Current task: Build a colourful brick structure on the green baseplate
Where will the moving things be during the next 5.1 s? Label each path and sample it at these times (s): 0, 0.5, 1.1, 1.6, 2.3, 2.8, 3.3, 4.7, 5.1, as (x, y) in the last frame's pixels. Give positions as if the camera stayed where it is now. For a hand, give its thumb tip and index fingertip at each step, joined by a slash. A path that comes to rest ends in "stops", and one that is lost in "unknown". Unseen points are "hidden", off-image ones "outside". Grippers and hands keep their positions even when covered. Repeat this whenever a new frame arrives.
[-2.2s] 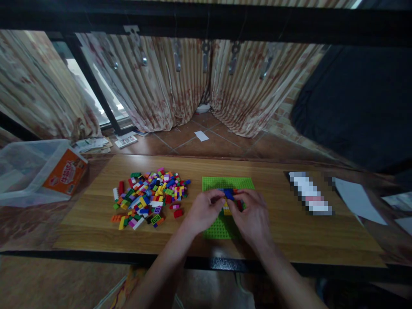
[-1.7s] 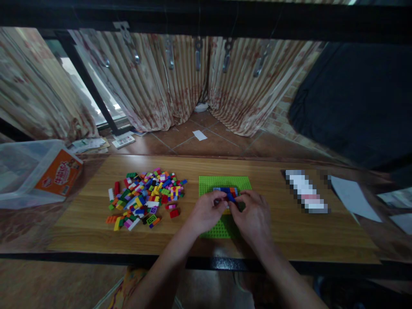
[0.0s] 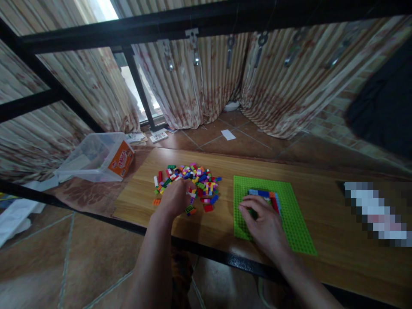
white brick with purple piece: hidden hidden hidden (230, 197) (233, 197) (232, 202) (233, 202) (238, 203) (238, 204)
small red and pink brick piece: hidden hidden hidden (233, 192) (234, 190) (236, 195) hidden (239, 196) (241, 198)
left hand: (187, 196)/(195, 190) (190, 195)/(195, 188) (214, 189)/(212, 191) (235, 195)/(233, 193) (235, 196)/(231, 199) (231, 199)/(233, 203) (232, 199)/(233, 205) (242, 195)/(232, 200) (240, 196)/(237, 202)
right hand: (241, 206)/(239, 208) (242, 206)/(239, 209) (241, 204)/(237, 206) (226, 202)/(228, 186) (229, 200)/(228, 188) (232, 198)/(228, 192) (234, 196)/(230, 192) (241, 187)/(239, 197) (243, 188)/(239, 196)

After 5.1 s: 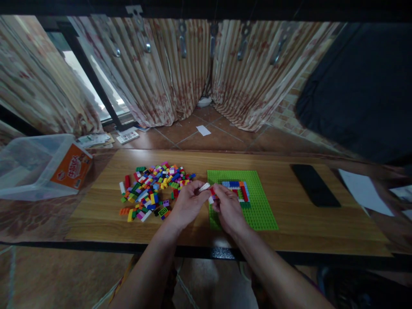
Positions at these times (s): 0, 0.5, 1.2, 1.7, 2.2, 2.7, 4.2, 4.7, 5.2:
long thin white brick: (204, 187) (202, 184) (185, 183) (186, 177) (222, 190) (233, 189) stops
white brick with purple piece: (211, 199) (211, 193) (203, 191) (197, 190) stops
small red and pink brick piece: (213, 193) (215, 190) (205, 195) (199, 199) hidden hidden (200, 196) stops
left hand: (211, 191)/(209, 197) (208, 188)/(206, 191) (188, 186)/(189, 189) (188, 180)/(189, 179) (220, 187)/(216, 200) (226, 193)/(228, 190) (229, 197)/(232, 187) (227, 198)/(230, 188) (225, 194)/(227, 183)
right hand: (213, 183)/(211, 191) (217, 180)/(212, 188) (193, 190)/(188, 185) (200, 188)/(196, 186) (223, 191)/(217, 190) (241, 189)/(237, 190) (242, 186)/(240, 182) (246, 182)/(243, 180) (247, 182)/(244, 181)

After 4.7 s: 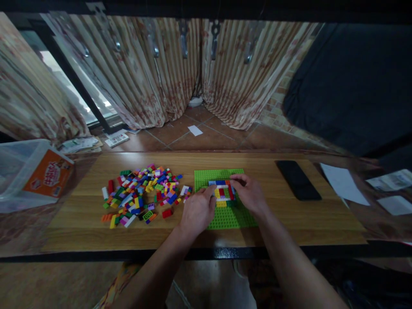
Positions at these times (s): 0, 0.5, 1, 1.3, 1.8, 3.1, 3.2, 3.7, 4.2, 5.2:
small red and pink brick piece: (187, 196) (187, 196) (187, 196) (187, 196) hidden (211, 190) (210, 190) (183, 201) hidden hidden
left hand: (213, 198)/(216, 188) (210, 194)/(212, 183) (210, 200)/(215, 186) (212, 201)/(215, 187) (186, 199)/(185, 200) (214, 196)/(215, 188) (211, 194)/(215, 190) (164, 194)/(171, 195) (155, 197)/(162, 199) (175, 194)/(178, 197)
right hand: (232, 181)/(229, 178) (232, 181)/(230, 179) (231, 182)/(229, 181) (231, 183)/(229, 182) (231, 183)/(229, 182) (212, 191)/(211, 192) (213, 190)/(212, 190) (193, 203)/(188, 203) (182, 203)/(179, 204) (181, 196)/(181, 184)

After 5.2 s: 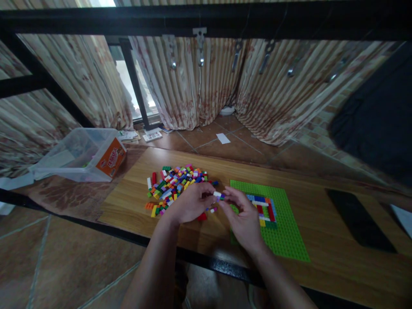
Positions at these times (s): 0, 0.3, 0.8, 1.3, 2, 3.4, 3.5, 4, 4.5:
white brick with purple piece: (218, 195) (221, 196) (224, 196) (215, 192) (220, 193) (211, 214) stops
left hand: (218, 199)/(218, 202) (225, 199)/(223, 203) (230, 198)/(227, 206) (220, 193)/(217, 198) (229, 195)/(224, 195) (184, 170)/(183, 169) (180, 169)/(180, 168) (176, 168)/(176, 167) (172, 168)/(172, 166)
right hand: (223, 202)/(224, 190) (225, 197)/(223, 195) (229, 198)/(227, 197) (227, 206)/(223, 206) (229, 203)/(223, 201) (215, 213)/(209, 213) (209, 216)/(204, 214) (186, 225)/(180, 216) (184, 219)/(181, 212)

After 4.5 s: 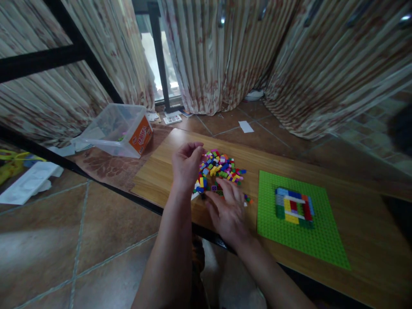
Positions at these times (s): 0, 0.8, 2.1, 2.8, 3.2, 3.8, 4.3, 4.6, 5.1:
left hand: (203, 148)/(203, 146) (213, 149)/(210, 147) (266, 186)/(270, 187) (279, 205)/(286, 200) (279, 205)/(287, 199) (280, 206)/(283, 199) (280, 207)/(283, 205) (280, 208)/(282, 204) (283, 210)/(280, 203)
right hand: (209, 201)/(206, 195) (218, 195)/(214, 194) (301, 186)/(292, 188) (285, 191)/(281, 192) (285, 190)/(280, 191) (290, 192)/(287, 187) (286, 192)/(282, 188) (285, 192)/(280, 186) (281, 190)/(280, 188)

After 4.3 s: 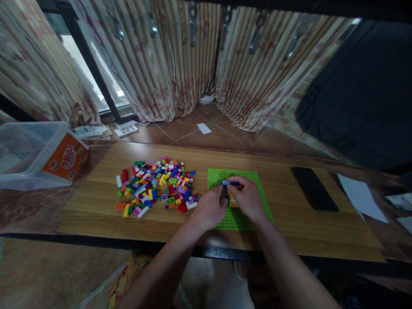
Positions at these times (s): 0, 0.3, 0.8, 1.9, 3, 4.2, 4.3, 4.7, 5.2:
long red brick: (124, 175) (124, 175) (124, 175) hidden (125, 167) (229, 188) stops
left hand: (225, 200)/(228, 197) (225, 201)/(228, 196) (227, 202)/(227, 195) (135, 171)/(139, 167) (127, 170)/(124, 164) (220, 190)/(224, 177) (218, 190)/(222, 178) (221, 187)/(224, 179) (221, 187)/(222, 179)
right hand: (229, 185)/(227, 181) (229, 185)/(226, 181) (225, 184)/(226, 182) (239, 178)/(236, 177) (244, 174)/(242, 174) (236, 188)/(232, 189) stops

